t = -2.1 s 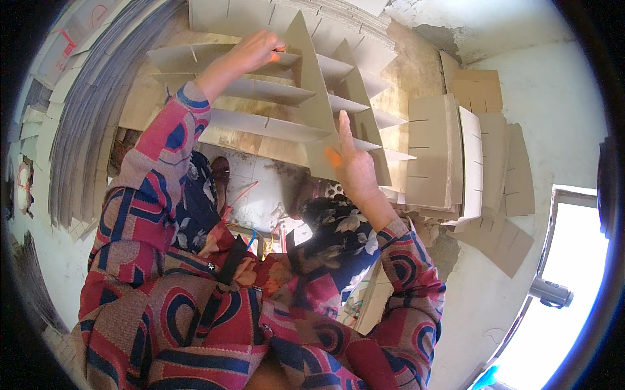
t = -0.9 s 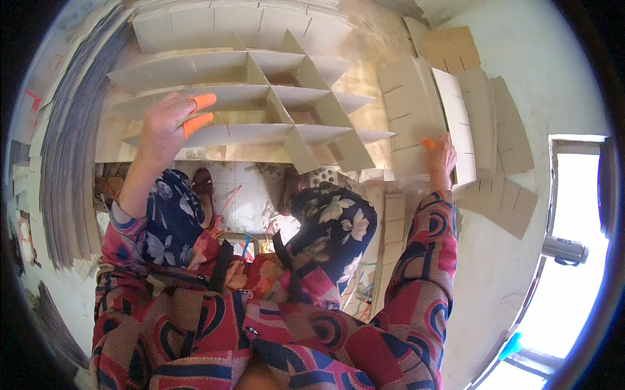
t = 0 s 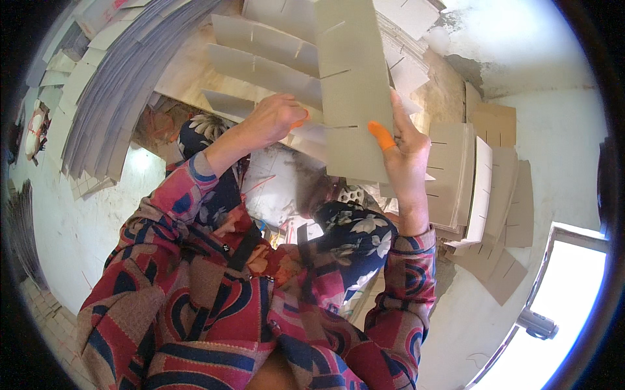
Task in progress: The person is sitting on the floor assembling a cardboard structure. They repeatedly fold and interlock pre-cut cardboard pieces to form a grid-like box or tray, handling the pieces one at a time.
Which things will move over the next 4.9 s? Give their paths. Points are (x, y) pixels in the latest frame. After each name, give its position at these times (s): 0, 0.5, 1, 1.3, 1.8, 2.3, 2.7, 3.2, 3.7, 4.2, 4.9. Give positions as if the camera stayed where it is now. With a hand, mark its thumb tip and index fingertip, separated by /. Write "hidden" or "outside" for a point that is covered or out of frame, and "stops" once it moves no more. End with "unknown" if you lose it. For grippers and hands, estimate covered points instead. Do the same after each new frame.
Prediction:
cardboard divider grid: (298, 83) (295, 82) (298, 78) (312, 80) (335, 101) (342, 109) (332, 105) stops
short slotted cardboard strip: (353, 88) (330, 82) (321, 78) (314, 80) (312, 80) (318, 96) (318, 96) (318, 96) hidden hidden hidden
short slotted cardboard strip: hidden hidden hidden hidden hidden hidden (446, 169) (464, 169) (388, 67) (379, 69) (301, 64)
short slotted cardboard strip: hidden hidden hidden hidden hidden (442, 169) (445, 168) (463, 169) (384, 68) (254, 44) (225, 70)
left hand: (301, 122)/(299, 119) (303, 121)/(302, 118) (304, 114)/(305, 112) (306, 114)/(306, 109) (300, 120)/(300, 116) (279, 118)/(285, 102) (267, 111)/(273, 91) (275, 111)/(280, 83) (343, 127)/(345, 109) (220, 75)/(225, 69) (191, 92)/(194, 89)
right hand: (375, 126)/(394, 92) (353, 117)/(359, 82) (342, 108)/(343, 75) (328, 102)/(326, 80) (320, 134)/(320, 97) (450, 195)/(461, 194) (450, 190)/(458, 195) (477, 185)/(474, 194) (390, 130)/(396, 116) (365, 114)/(387, 90) (301, 91)/(335, 33)

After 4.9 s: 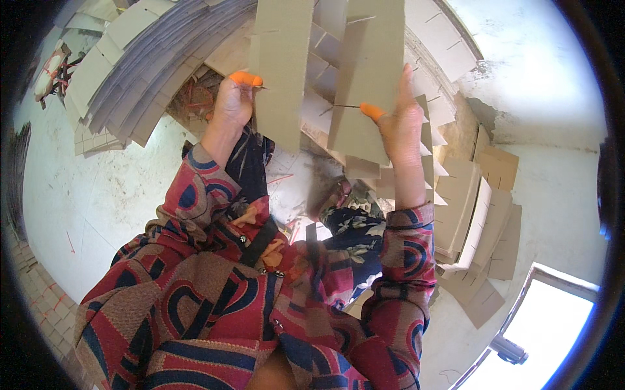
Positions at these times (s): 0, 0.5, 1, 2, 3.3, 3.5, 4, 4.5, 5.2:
cardboard divider grid: (327, 83) (327, 83) (378, 103) (385, 153) (386, 312) (389, 308) (395, 280) (395, 280) hidden
short slotted cardboard strip: (369, 83) (344, 79) (329, 95) hidden hidden hidden hidden hidden hidden
short slotted cardboard strip: (283, 63) (290, 65) (295, 62) (331, 43) (256, 8) (287, 34) (442, 109) (483, 120) (477, 105)
long slotted cardboard strip: hidden hidden hidden hidden hidden hidden (422, 61) (401, 51) (397, 61)
left hand: (249, 75)/(254, 73) (259, 76)/(264, 78) (257, 78)/(260, 79) (304, 58)/(309, 58) (231, 42)/(246, 40) (257, 61)/(269, 57) (415, 113)/(417, 116) (427, 73)/(421, 65) (419, 82)/(419, 80)
right hand: (363, 107)/(405, 66) (343, 108)/(373, 64) (324, 122)/(336, 68) (342, 122)/(355, 112) (371, 333)/(379, 330) (377, 317)/(384, 313) (446, 192)/(454, 176) (453, 147)/(484, 150) (449, 136)/(477, 137)

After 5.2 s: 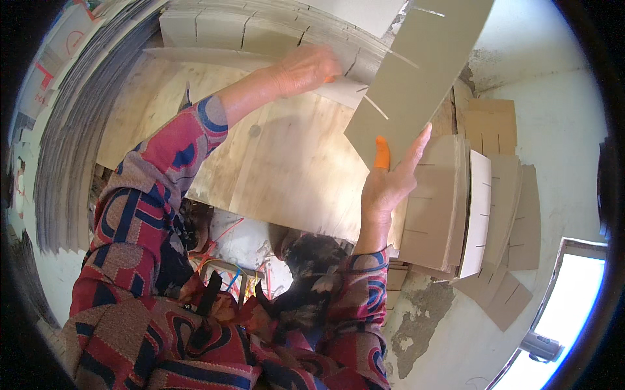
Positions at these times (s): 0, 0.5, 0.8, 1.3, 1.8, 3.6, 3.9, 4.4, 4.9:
short slotted cardboard strip: (415, 78) (408, 85) (402, 81) (406, 82) (393, 72) (386, 93) (391, 95) (385, 95) (377, 105)
long slotted cardboard strip: (278, 68) (265, 76) (272, 100) (294, 139) (296, 142) (295, 159) (303, 158) (297, 161) (298, 167)
long slotted cardboard strip: hidden (276, 58) (276, 58) (276, 58) (274, 54) (311, 108) (320, 111) (311, 111) (308, 117)
long slotted cardboard strip: hidden hidden hidden hidden hidden (266, 43) (276, 48) (275, 45) (284, 51)
left hand: (328, 77)/(326, 74) (331, 97)/(328, 96) (346, 125)/(346, 125) (325, 74)/(327, 53) (320, 54)/(320, 47) (323, 53)/(325, 36) (323, 55)/(327, 45) (329, 48)/(328, 45) (334, 44)/(334, 43)
right hand: (384, 141)/(429, 127) (380, 146)/(422, 126) (374, 148)/(406, 127) (375, 151)/(395, 139) (365, 148)/(391, 132) (367, 170)/(392, 142) (367, 172)/(392, 145) (368, 180)/(393, 144) (369, 175)/(387, 147)

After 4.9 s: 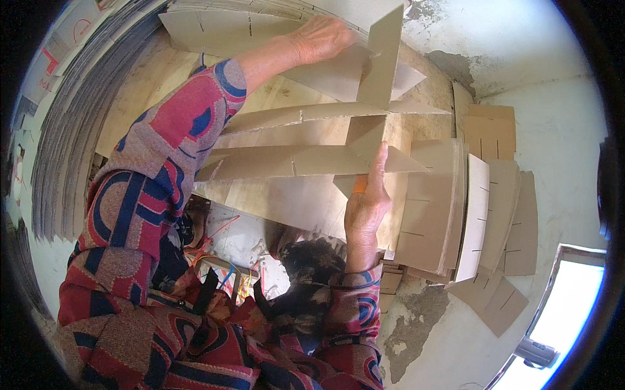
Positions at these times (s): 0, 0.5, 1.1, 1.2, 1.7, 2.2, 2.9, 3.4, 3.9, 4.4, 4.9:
short slotted cardboard strip: (376, 102) (379, 124) (356, 182) (357, 177) (361, 188) stops
long slotted cardboard strip: (295, 162) (297, 188) (291, 214) (292, 213) (293, 228) (260, 211) (246, 186) (247, 181) (271, 195) (262, 197) (255, 216)
long slotted cardboard strip: (308, 113) (304, 133) (290, 161) (289, 161) (255, 128) stops
long slotted cardboard strip: (288, 49) (291, 57) (275, 97) (274, 101) (255, 85) stops
short slotted cardboard strip: (426, 203) (426, 203) (426, 203) (426, 203) (425, 199) (451, 184) (333, 171) (302, 152) (300, 173) stops
short slotted cardboard strip: hidden hidden hidden hidden hidden hidden hidden hidden (437, 201) (430, 199) (485, 173)
short slotted cardboard strip: hidden hidden hidden hidden hidden hidden hidden hidden (437, 201) (430, 199) (485, 173)
cardboard divider grid: hidden hidden (304, 177) (310, 177) (309, 199) (257, 198) (234, 156) (235, 153) (282, 177) (274, 180) (157, 177)
left hand: (337, 42)/(337, 42) (353, 56)/(354, 54) (323, 106)/(316, 98) (320, 108)/(315, 99) (232, 222)/(246, 205) (247, 212)/(251, 190) (256, 188)/(253, 181) (253, 178)/(249, 179) (254, 196)/(251, 177) (238, 194)/(233, 175) (276, 217)/(280, 185)
right hand: (367, 174)/(385, 145) (366, 205)/(387, 174) (368, 234)/(375, 197) (364, 230)/(372, 201) (437, 233)/(444, 230) (444, 233)/(471, 215) (361, 214)/(384, 171) (321, 199)/(328, 155) (428, 206)/(440, 204) (443, 229)/(450, 232) (476, 225)/(472, 217)

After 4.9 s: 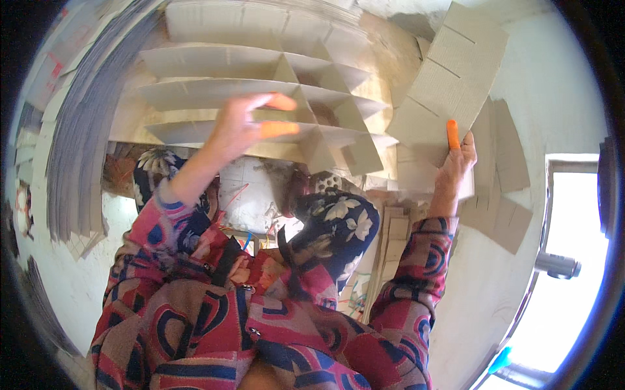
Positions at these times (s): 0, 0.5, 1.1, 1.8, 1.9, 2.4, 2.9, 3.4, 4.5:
short slotted cardboard strip: (447, 86) (302, 62) (275, 73) (258, 80) (254, 83) (256, 77) (249, 83) hidden hidden
short slotted cardboard strip: (447, 86) (291, 71) (147, 98) (164, 93) (168, 91) (170, 90) (174, 93) (156, 90) (196, 71)
cardboard divider grid: (273, 97) (273, 97) (273, 97) (273, 97) (273, 97) (247, 86) (263, 88) (264, 84) (238, 80)
left hand: (290, 130)/(289, 107) (255, 99)/(256, 93) (136, 127)/(142, 120) (155, 121)/(159, 116) (156, 120)/(160, 115) (159, 115)/(163, 110) (161, 118)/(164, 111) (149, 117)/(152, 111) (188, 111)/(183, 108)
right hand: (453, 128)/(449, 124) (329, 114)/(346, 90) (299, 106)/(312, 49) (275, 107)/(274, 57) (273, 106)/(268, 60) (276, 90)/(271, 60) (269, 99)/(261, 83) (238, 83)/(252, 62) (233, 98)/(222, 51)

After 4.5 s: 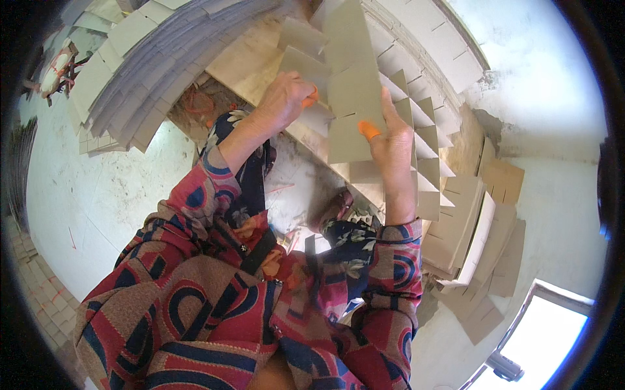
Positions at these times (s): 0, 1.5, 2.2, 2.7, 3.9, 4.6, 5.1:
cardboard divider grid: (376, 112) (385, 156) outside (231, 4) hidden hidden hidden
left hand: (312, 103)/(311, 98) (328, 93)/(336, 87) outside (265, 116)/(286, 85) (329, 252)/(359, 201) (324, 227)/(350, 184) (337, 225)/(353, 185)
right hand: (368, 125)/(387, 87) (378, 144)/(378, 141) (315, 207)/(325, 198) (320, 193)/(338, 175) (340, 206)/(351, 207) (330, 205)/(342, 203) (322, 197)/(325, 194)

